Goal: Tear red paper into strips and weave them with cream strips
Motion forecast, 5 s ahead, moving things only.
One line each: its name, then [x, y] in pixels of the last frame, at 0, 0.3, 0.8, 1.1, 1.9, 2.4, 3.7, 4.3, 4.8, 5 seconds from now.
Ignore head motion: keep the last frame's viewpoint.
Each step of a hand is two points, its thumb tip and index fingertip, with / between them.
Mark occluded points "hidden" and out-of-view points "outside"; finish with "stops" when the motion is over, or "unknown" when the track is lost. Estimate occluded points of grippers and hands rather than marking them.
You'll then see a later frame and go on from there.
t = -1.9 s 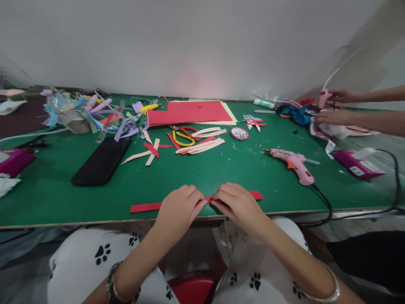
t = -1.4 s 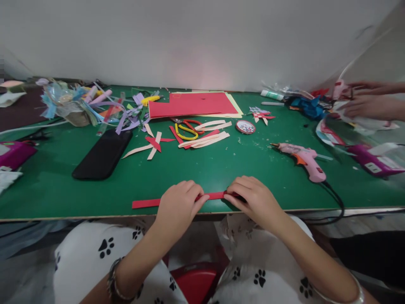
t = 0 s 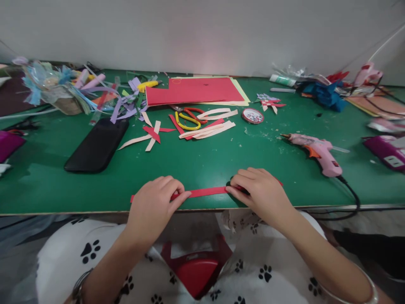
left hand: [189, 189]/[178, 198] [184, 190]/[173, 199] [128, 192]/[133, 190] [208, 222]/[217, 200] [233, 215]/[235, 192] [232, 215]/[235, 190] [230, 214]/[233, 189] [227, 214]/[233, 189] [223, 214]/[229, 190] [202, 210]/[211, 188]
right hand: [226, 187]/[235, 193] [225, 187]/[235, 193] [226, 187]/[236, 193] [226, 187]/[234, 193] [249, 184]/[255, 190] [255, 182]/[260, 190] [258, 178]/[268, 188] [275, 175]/[268, 173] [236, 213]/[230, 186] [235, 213]/[231, 186]

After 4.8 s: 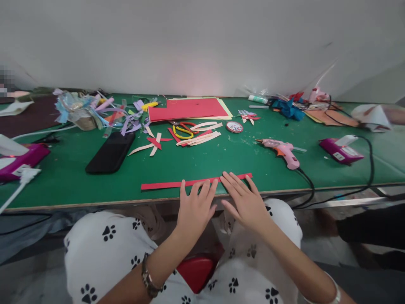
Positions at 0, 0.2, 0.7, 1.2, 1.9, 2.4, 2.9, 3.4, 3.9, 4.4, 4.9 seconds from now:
long folded red paper strip: [197, 182] [200, 181] [199, 182] [201, 182] [197, 177] [219, 177] [208, 173] [189, 171] [194, 172] [191, 188] [212, 173]
left hand: [213, 201]/[216, 182] [196, 199]/[203, 181] [161, 204]/[171, 183] [161, 204]/[170, 183] [167, 200]/[171, 194] [186, 184]/[179, 188] [172, 176]/[165, 188] [156, 167]/[149, 176] [167, 167]/[159, 169] [197, 181]/[188, 186] [148, 169]/[146, 178]
right hand: [222, 198]/[217, 179] [221, 198]/[218, 178] [206, 202]/[212, 178] [207, 200]/[210, 177] [216, 191]/[215, 174] [192, 183]/[190, 186] [227, 171]/[225, 176] [264, 161]/[262, 168] [213, 173]/[208, 180] [199, 186]/[204, 201] [227, 175]/[235, 186]

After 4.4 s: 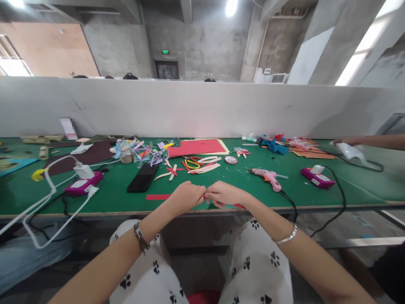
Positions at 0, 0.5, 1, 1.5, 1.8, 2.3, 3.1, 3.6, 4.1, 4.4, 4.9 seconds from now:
long folded red paper strip: [199, 198] [213, 189] [206, 192] [206, 189] [202, 191] [186, 197] [199, 200] [216, 196] [218, 194] [203, 203] [204, 201]
left hand: [203, 194]/[197, 199] [171, 186]/[170, 193] [205, 192]/[202, 196] [204, 190]/[199, 199] [193, 191]/[190, 200] [187, 195]/[182, 202] [206, 198]/[200, 203] [174, 193]/[172, 199] [164, 179]/[163, 184] [201, 201]/[197, 207] [205, 202]/[198, 209]
right hand: [204, 196]/[208, 207] [222, 188]/[227, 196] [214, 192]/[218, 201] [208, 191]/[210, 195] [228, 189]/[227, 194] [235, 180]/[231, 178] [209, 200]/[210, 211] [225, 196]/[229, 206] [225, 194]/[229, 205] [214, 200]/[216, 210] [209, 203]/[211, 209]

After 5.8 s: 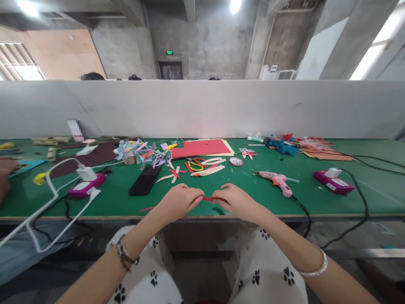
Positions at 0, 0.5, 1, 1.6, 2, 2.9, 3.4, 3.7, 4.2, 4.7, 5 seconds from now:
long folded red paper strip: [202, 199] [207, 199] [229, 188] [210, 199] [207, 199] [202, 191] [216, 194] [229, 188] [217, 185] [207, 181] [195, 177]
left hand: [202, 197]/[201, 201] [193, 195]/[191, 202] [160, 180]/[158, 187] [211, 197]/[203, 210] [208, 198]/[199, 209] [205, 192]/[199, 198] [183, 189]/[181, 194] [166, 179]/[165, 185] [217, 187]/[210, 192] [205, 178]/[201, 185] [195, 173]/[191, 181]
right hand: [211, 200]/[212, 207] [217, 198]/[222, 210] [233, 187]/[238, 198] [215, 199]/[217, 205] [223, 199]/[227, 207] [208, 190]/[210, 198] [224, 194]/[229, 203] [234, 190]/[238, 199] [224, 186]/[224, 193] [212, 182]/[214, 186] [220, 179]/[223, 182]

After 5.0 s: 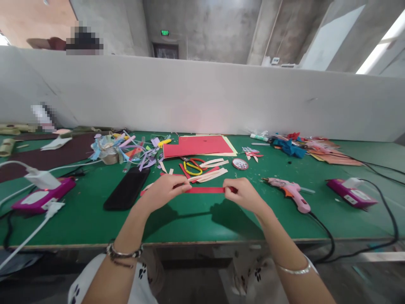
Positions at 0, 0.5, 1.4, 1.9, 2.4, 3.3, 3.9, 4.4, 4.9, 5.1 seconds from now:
long folded red paper strip: [194, 190] [176, 193] [204, 190] [195, 192] [203, 216] [209, 226] [211, 226] [198, 236] [198, 244] [202, 239]
left hand: [193, 186]/[187, 195] [180, 189]/[172, 199] [160, 159]/[161, 167] [163, 159]/[169, 157] [207, 184]/[202, 190] [210, 189]/[212, 200] [203, 177]/[200, 192] [203, 176]/[200, 190] [201, 175]/[197, 189] [201, 174]/[196, 188]
right hand: [226, 192]/[229, 197] [237, 178]/[232, 176] [216, 192]/[223, 201] [198, 195]/[207, 203] [209, 180]/[211, 180] [214, 173]/[216, 184] [207, 182]/[211, 191] [202, 182]/[207, 191] stops

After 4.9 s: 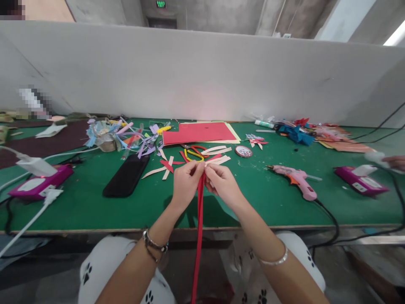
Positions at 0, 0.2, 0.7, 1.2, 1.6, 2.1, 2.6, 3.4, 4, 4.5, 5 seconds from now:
long folded red paper strip: [200, 232] [204, 228] [207, 230] [210, 217] [210, 215] [210, 211] [208, 211] [212, 209] [213, 199] [213, 193] [210, 186]
right hand: [203, 168]/[210, 181] [204, 168]/[210, 181] [205, 163]/[209, 175] [212, 160]/[216, 175] [206, 167]/[213, 178] [211, 161]/[218, 175] [203, 168]/[212, 180] [206, 165]/[211, 178] [209, 163]/[213, 177] [212, 161]/[216, 176] [207, 165]/[212, 178]

